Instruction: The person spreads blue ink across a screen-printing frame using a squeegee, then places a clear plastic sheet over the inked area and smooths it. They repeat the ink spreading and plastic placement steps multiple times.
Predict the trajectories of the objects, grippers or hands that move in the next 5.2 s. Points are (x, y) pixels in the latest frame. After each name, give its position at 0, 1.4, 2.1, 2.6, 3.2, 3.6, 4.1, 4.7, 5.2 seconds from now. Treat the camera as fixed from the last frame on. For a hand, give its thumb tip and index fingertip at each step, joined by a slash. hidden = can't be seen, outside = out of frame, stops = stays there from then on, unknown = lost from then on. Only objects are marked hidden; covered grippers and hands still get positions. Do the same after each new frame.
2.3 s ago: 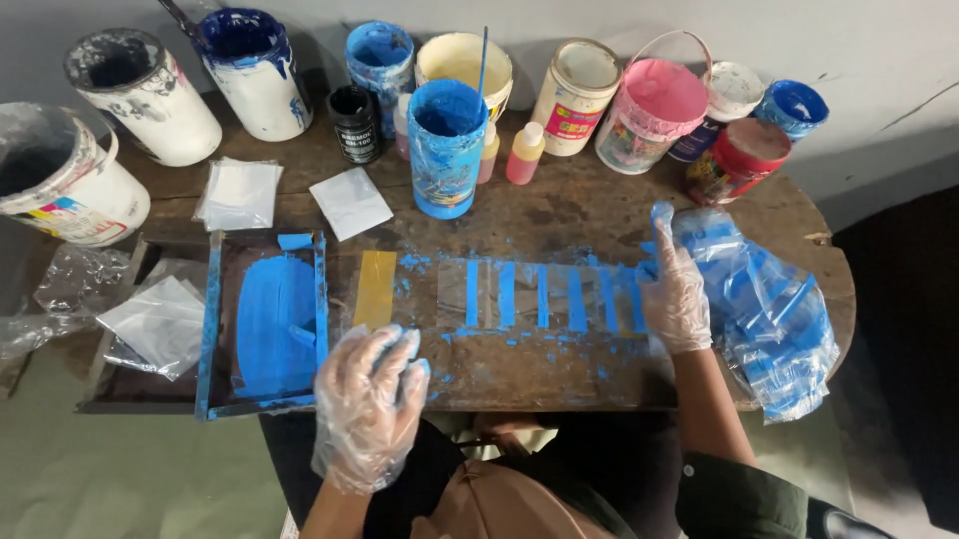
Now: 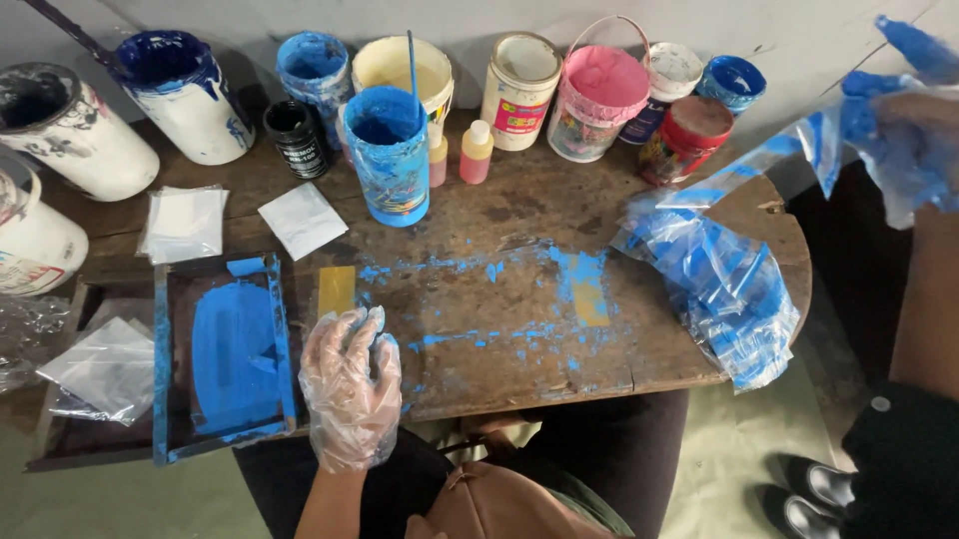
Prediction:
blue-striped printed plastic strip: hidden hidden hidden (798, 190) (735, 249) (722, 283) (713, 279) stops

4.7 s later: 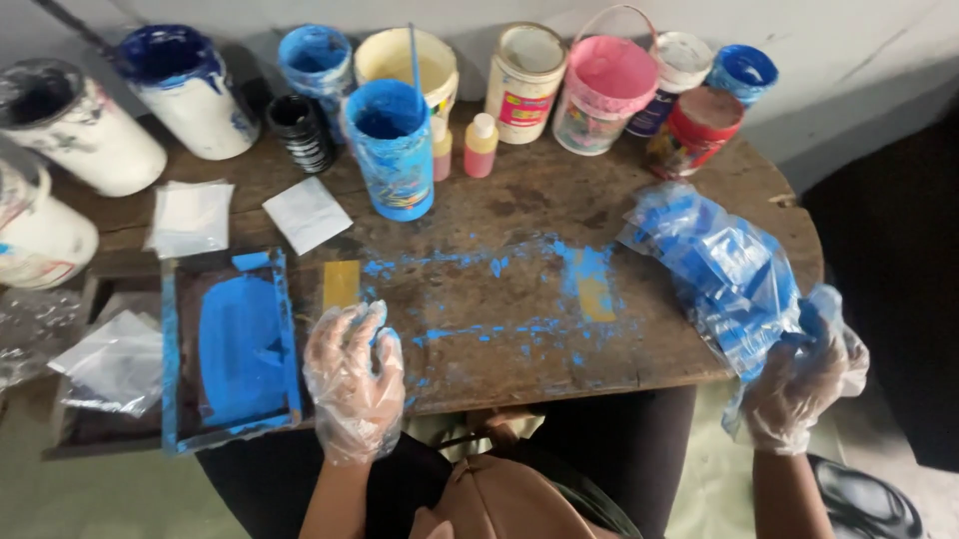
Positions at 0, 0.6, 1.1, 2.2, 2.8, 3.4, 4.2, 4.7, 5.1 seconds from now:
clear plastic strip: (111, 361) (111, 361) (111, 361) (111, 361) (111, 361) (111, 361) (147, 380) (137, 360) (174, 297)
left hand: (382, 331)/(380, 307) (382, 338)/(379, 314) (378, 345)/(374, 319) (376, 347)/(376, 320) (381, 340)/(379, 314) (368, 366)/(367, 335) (110, 342)/(83, 344) (99, 328)/(60, 315) (121, 310)/(48, 286)
right hand: (794, 338)/(782, 316) (671, 316)/(672, 299) (664, 328)/(655, 304) (655, 334)/(650, 303) (640, 327)/(652, 308) (647, 334)/(656, 302) (630, 319)/(627, 317) (620, 318)/(621, 299) (570, 311)/(606, 252)

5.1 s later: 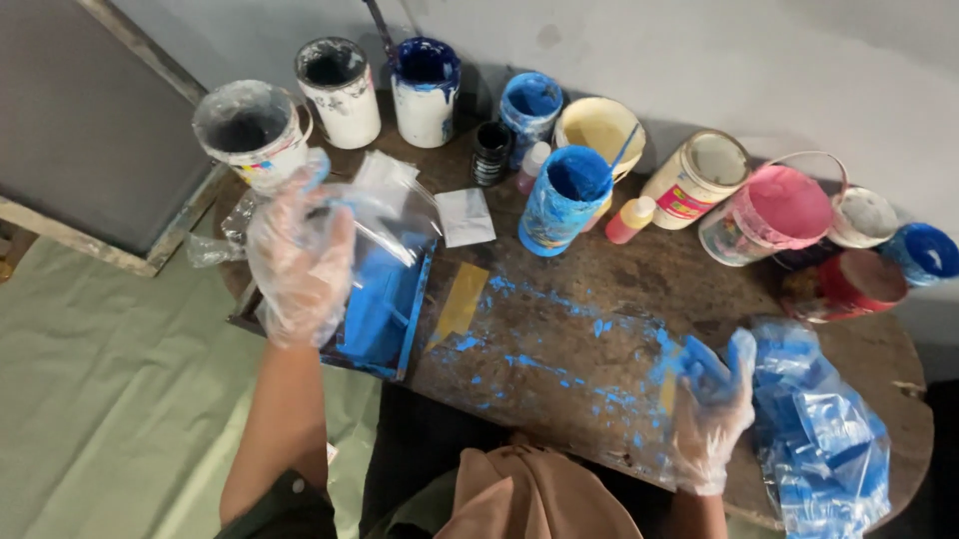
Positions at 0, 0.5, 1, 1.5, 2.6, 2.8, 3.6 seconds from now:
clear plastic strip: (382, 217) (562, 335) (625, 378) (642, 391) (624, 351) (600, 347) (580, 333)
left hand: (345, 211)/(313, 171) (540, 293)/(543, 269) (545, 357)/(575, 323) (612, 402)/(652, 290) (532, 336)/(548, 306) (511, 320)/(518, 296) (495, 287)/(484, 280)
right hand: (685, 380)/(744, 340) (629, 318)/(709, 260) (672, 344)/(758, 281) (634, 374)/(698, 283) (745, 388)/(827, 336) (703, 382)/(758, 332) (673, 369)/(693, 337)

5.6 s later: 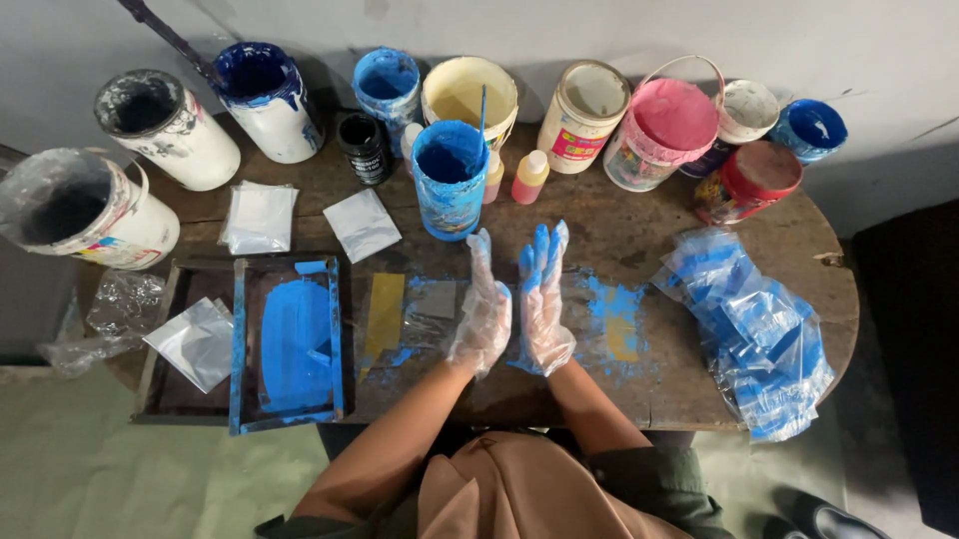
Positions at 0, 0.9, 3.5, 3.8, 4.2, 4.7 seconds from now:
blue-inked screen-printing frame: (288, 343) (288, 343) (294, 334) (294, 334) (340, 343) (510, 326)
small blue squeegee: (319, 356) (319, 356) (319, 356) (323, 351) (376, 359) (541, 346)
left hand: (500, 285)/(476, 239) (415, 247)/(419, 265) (259, 318)/(233, 309) (267, 324)/(247, 314) (309, 341)/(289, 328) (482, 300)/(465, 285)
right hand: (522, 280)/(553, 233) (673, 236)/(648, 233) (689, 316)/(707, 307) (697, 315)/(707, 296) (692, 319)/(706, 295) (622, 309)/(643, 272)

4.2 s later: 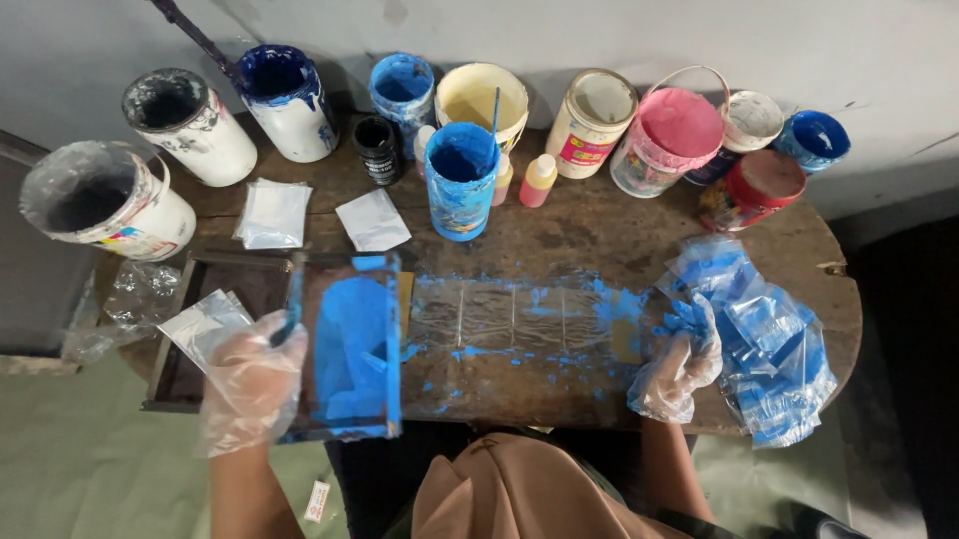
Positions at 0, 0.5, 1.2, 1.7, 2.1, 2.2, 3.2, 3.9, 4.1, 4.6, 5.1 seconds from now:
blue-inked screen-printing frame: (342, 347) (510, 336) (591, 336) (660, 329) (616, 334) (612, 334) (605, 329) stops
small blue squeegee: (376, 364) (540, 356) hidden hidden hidden hidden hidden hidden (635, 336) (642, 327) (644, 292)
left hand: (311, 344)/(292, 330) (483, 308)/(467, 293) (557, 320)/(539, 299) (451, 293)/(436, 275) (428, 301)/(413, 288) (429, 303)/(414, 288) (470, 318)/(465, 297) (586, 383)/(575, 330) stops
right hand: (693, 333)/(707, 311) (623, 321)/(644, 285) (627, 329)/(645, 288) (699, 324)/(719, 287) (666, 315)/(666, 280) (667, 310)/(666, 279) (664, 301)/(657, 278) (644, 306)/(655, 278) (638, 310)/(656, 287) (636, 325)/(650, 303) (612, 302)/(642, 290)

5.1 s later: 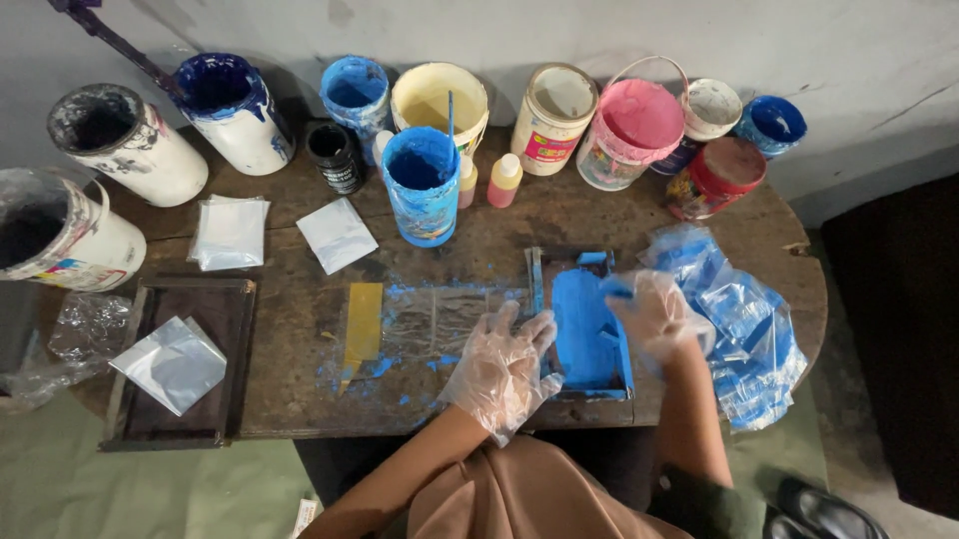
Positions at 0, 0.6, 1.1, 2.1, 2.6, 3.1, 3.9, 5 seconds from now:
small blue squeegee: (614, 287) (603, 299) (566, 258) (605, 234) (605, 259) (552, 251) (603, 261) (603, 289)
right hand: (585, 300)/(612, 286) (574, 319)/(587, 297) (562, 263)/(571, 250) (592, 242)/(593, 226) (598, 259)/(614, 251) (554, 266)/(551, 254) (588, 269)/(599, 259) (610, 280)/(614, 280)

